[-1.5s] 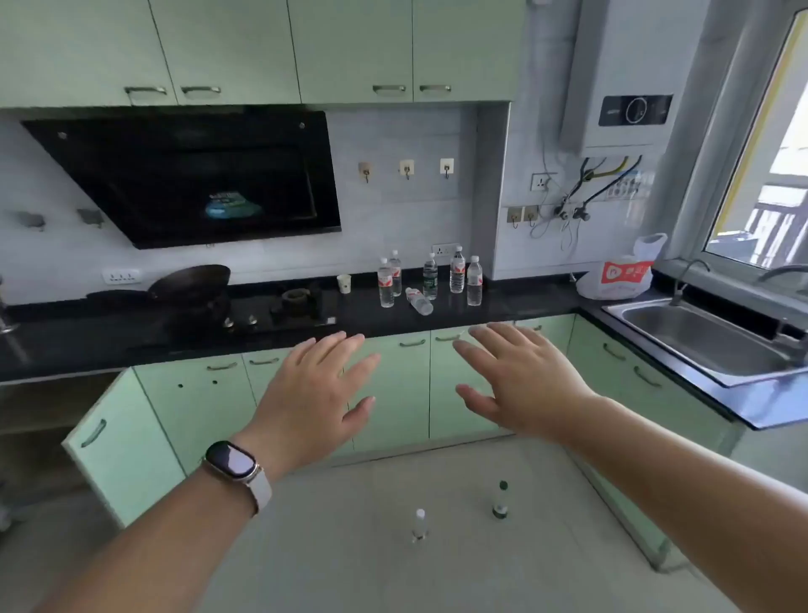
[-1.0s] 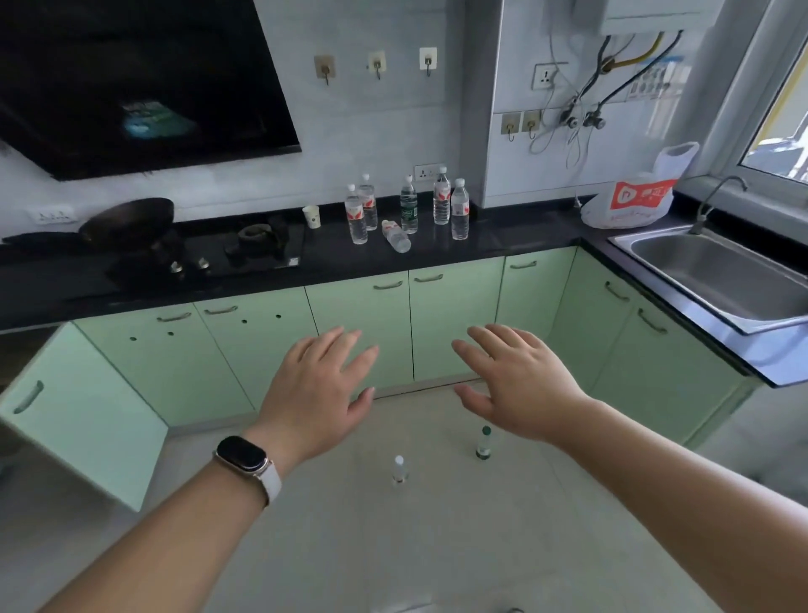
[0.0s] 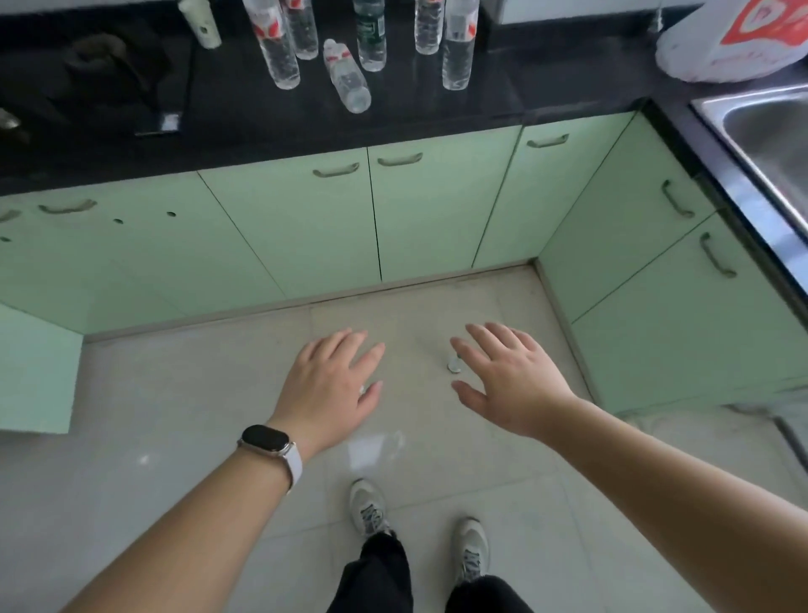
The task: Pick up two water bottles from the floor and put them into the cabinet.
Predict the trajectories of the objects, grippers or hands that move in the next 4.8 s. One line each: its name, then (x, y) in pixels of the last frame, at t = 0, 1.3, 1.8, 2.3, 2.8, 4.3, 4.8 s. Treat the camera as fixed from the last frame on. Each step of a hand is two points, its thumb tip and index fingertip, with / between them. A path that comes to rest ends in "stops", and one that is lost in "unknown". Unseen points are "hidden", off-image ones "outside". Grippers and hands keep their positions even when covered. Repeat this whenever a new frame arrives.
white-capped water bottle with red label: (365, 388) (365, 388) (362, 392) (367, 387) (359, 355) outside outside
green-capped water bottle: (454, 363) (454, 363) (456, 360) (452, 357) (422, 329) (38, 106) outside
left hand: (371, 384)/(366, 359) (374, 400)/(352, 391) (375, 392)/(357, 386) (379, 386)/(363, 380) (372, 356)/(356, 348) outside outside
right hand: (458, 382)/(464, 347) (454, 382)/(470, 366) (450, 367)/(465, 354) (446, 362)/(458, 348) (416, 337)/(427, 319) (16, 112)/(19, 71) outside

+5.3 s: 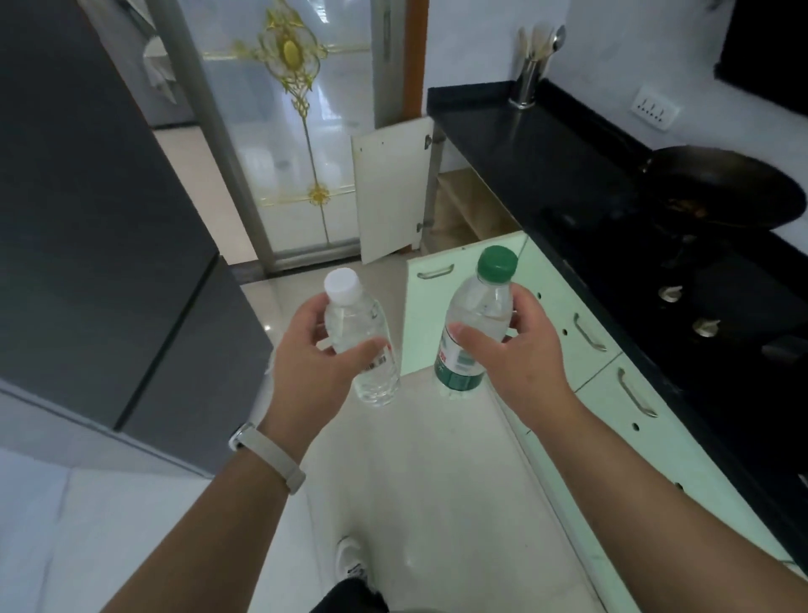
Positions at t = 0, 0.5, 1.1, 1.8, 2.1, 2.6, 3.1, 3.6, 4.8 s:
white-capped water bottle with red label: (361, 339) (272, 239) (333, 128) (379, 95) (378, 85) (398, 102) (421, 161) (438, 188) (471, 182)
green-capped water bottle: (475, 322) (364, 229) (383, 123) (417, 90) (407, 88) (423, 110) (442, 170) (455, 192) (488, 199)
left hand: (377, 342)/(343, 297) (294, 248)/(270, 216) (343, 143)/(325, 127) (385, 117)/(383, 103) (385, 107)/(388, 97) (403, 126)/(406, 118) (425, 182)/(427, 170) (445, 198)/(447, 185) (476, 191)/(484, 179)
right hand: (455, 326)/(478, 290) (350, 230)/(373, 205) (370, 131)/(385, 116) (410, 107)/(424, 94) (405, 105)/(421, 95) (420, 127)/(436, 125) (437, 181)/(451, 181) (454, 196)/(464, 191) (481, 207)/(496, 207)

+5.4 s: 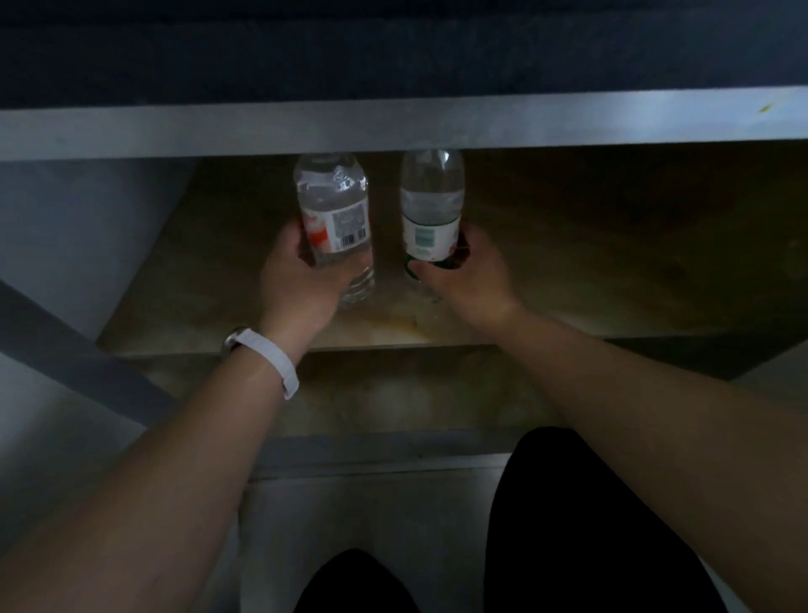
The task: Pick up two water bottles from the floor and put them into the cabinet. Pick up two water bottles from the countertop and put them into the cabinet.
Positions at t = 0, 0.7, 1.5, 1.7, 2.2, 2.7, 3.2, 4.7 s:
white-capped water bottle with red label: (336, 225) (307, 200) (333, 210) (333, 210) hidden hidden hidden hidden
green-capped water bottle: (432, 215) (421, 196) (452, 206) (452, 206) hidden hidden hidden hidden
left hand: (368, 251)/(329, 216) (336, 219)/(299, 185) (355, 347)/(319, 299) (358, 399)/(320, 348) unknown
right hand: (410, 264)/(438, 231) (401, 233)/(429, 205) (451, 320)/(446, 275) (482, 382)/(471, 338) unknown

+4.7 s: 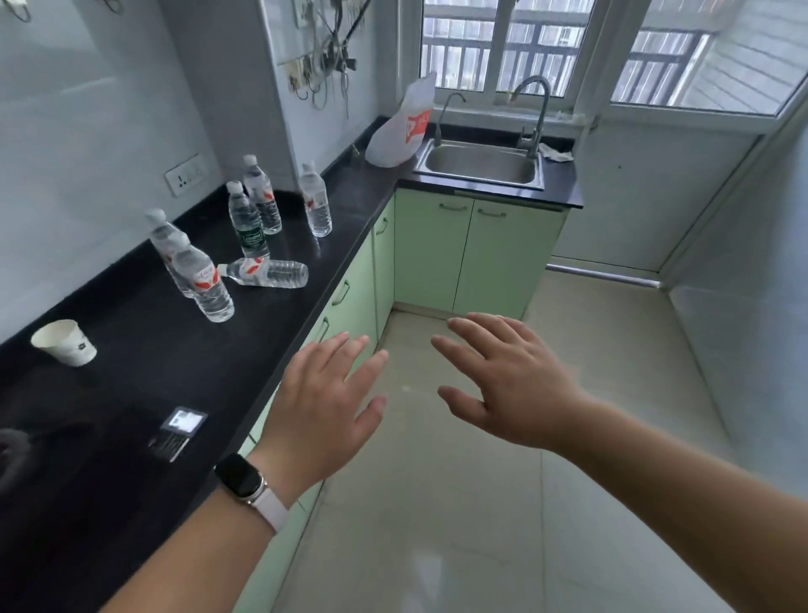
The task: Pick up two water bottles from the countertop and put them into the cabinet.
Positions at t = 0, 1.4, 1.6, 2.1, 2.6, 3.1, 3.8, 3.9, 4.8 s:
white-capped water bottle with red label: (202, 279) (202, 279) (202, 279) (202, 279) (198, 281) (201, 283) (249, 324) (268, 340) (642, 540)
white-capped water bottle with red label: (265, 273) (265, 273) (265, 273) (264, 273) (269, 282) (266, 290) (251, 301) (258, 310) (476, 480)
left hand: (375, 392)/(371, 356) (297, 255)/(279, 248) (262, 269)/(246, 268) (223, 304)/(203, 314) (227, 279)/(199, 286) (226, 277)/(202, 290) (268, 313)/(250, 330) (284, 326)/(270, 344) (590, 490)/(613, 543)
right hand: (445, 385)/(445, 341) (342, 229)/(330, 219) (308, 235)/(299, 226) (275, 261)/(274, 256) (263, 274)/(265, 270) (262, 278)/(261, 275) (274, 287)/(251, 281) (284, 293)/(257, 286) (525, 430)/(502, 439)

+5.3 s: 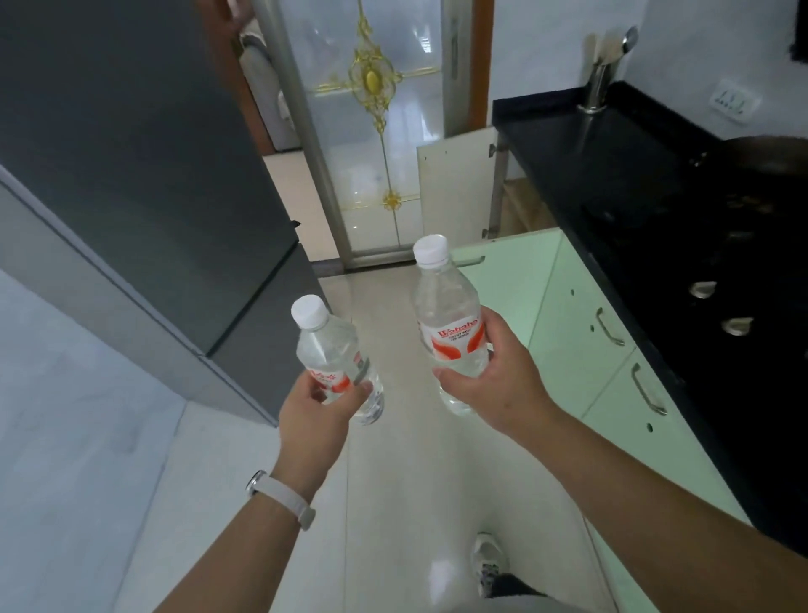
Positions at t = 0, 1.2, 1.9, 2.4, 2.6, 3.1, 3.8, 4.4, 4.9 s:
white-capped water bottle with red label: (337, 360) (274, 196) (336, 154) (391, 111) (409, 106) (444, 99) (469, 141) (481, 195) (493, 185)
white-capped water bottle with red label: (451, 325) (340, 174) (390, 135) (438, 109) (453, 111) (466, 103) (482, 140) (492, 197) (505, 190)
left hand: (366, 384)/(348, 368) (295, 216)/(285, 212) (347, 174)/(342, 169) (398, 134)/(395, 129) (413, 128)/(413, 124) (445, 120)/(448, 113) (469, 160)/(469, 155) (483, 210)/(483, 207) (495, 197)/(498, 191)
right hand: (434, 372)/(450, 326) (332, 199)/(346, 175) (379, 153)/(395, 139) (427, 127)/(444, 115) (441, 129)/(460, 119) (454, 119)/(473, 114) (470, 153)/(488, 153) (485, 209)/(498, 203) (499, 200)/(512, 193)

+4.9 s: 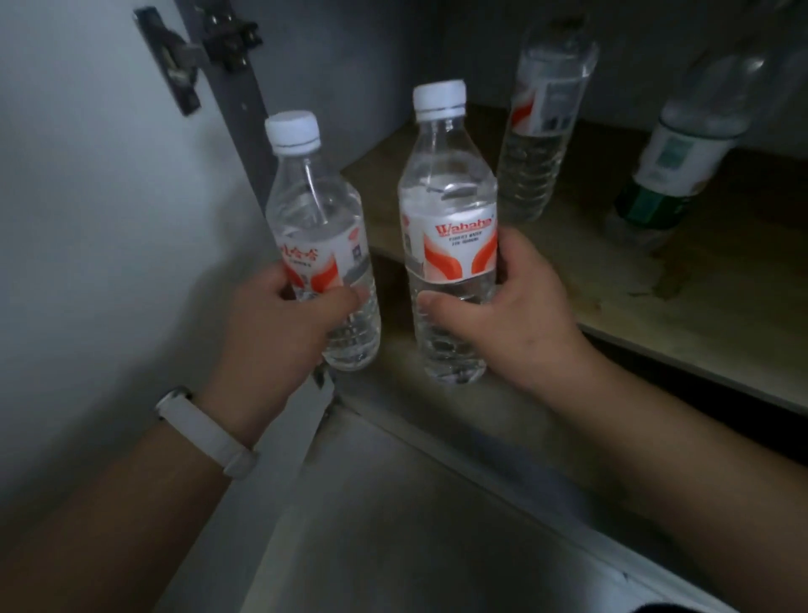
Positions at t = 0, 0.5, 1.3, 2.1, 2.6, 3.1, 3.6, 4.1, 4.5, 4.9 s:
white-capped water bottle with red label: (323, 246) (318, 100) (339, 90) (330, 95) (330, 95) hidden hidden hidden hidden hidden
white-capped water bottle with red label: (451, 238) (439, 93) (423, 83) (412, 85) hidden hidden hidden hidden hidden hidden
left hand: (358, 291)/(340, 261) (367, 140)/(332, 125) (377, 124)/(349, 114) (358, 316)/(344, 282) (138, 177)/(186, 160) unknown
right hand: (420, 300)/(456, 233) (406, 146)/(449, 100) (401, 132)/(440, 86) (400, 285)/(410, 257) (325, 158)/(380, 182) unknown

